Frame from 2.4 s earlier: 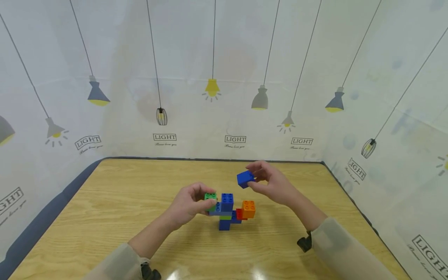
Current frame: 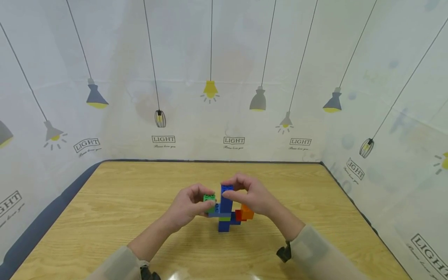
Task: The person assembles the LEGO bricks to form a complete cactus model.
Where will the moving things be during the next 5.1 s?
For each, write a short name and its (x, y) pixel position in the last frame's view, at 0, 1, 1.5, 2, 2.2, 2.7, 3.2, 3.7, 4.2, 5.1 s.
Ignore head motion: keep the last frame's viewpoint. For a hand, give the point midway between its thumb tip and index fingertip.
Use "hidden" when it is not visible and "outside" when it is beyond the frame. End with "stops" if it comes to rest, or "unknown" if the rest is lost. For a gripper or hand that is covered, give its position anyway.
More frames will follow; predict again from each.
blue square LEGO brick: (227, 192) (227, 192) (227, 192) (227, 191) (227, 192) (227, 192) (227, 191) (225, 180) (225, 178) (224, 175)
multicolored LEGO cactus model: (225, 214) (225, 214) (225, 214) (225, 214) (225, 214) (225, 213) (225, 213) (225, 206) (225, 206) (225, 199)
left hand: (215, 196) (214, 197) (215, 197) (215, 196) (215, 196) (209, 199) (210, 200) (211, 194) (211, 192) (212, 185)
right hand: (224, 188) (225, 189) (225, 188) (225, 187) (228, 184) (250, 199) (248, 205) (245, 202) (243, 201) (241, 194)

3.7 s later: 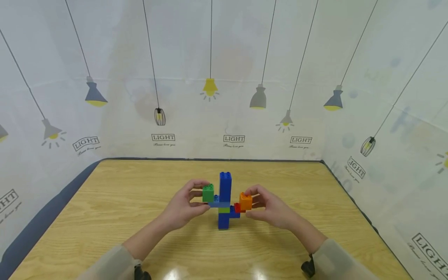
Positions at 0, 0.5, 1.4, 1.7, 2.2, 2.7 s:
multicolored LEGO cactus model: (225, 205) (225, 205) (225, 197) stops
left hand: (211, 193) (211, 190) (212, 184) stops
right hand: (245, 201) (243, 200) (242, 193) stops

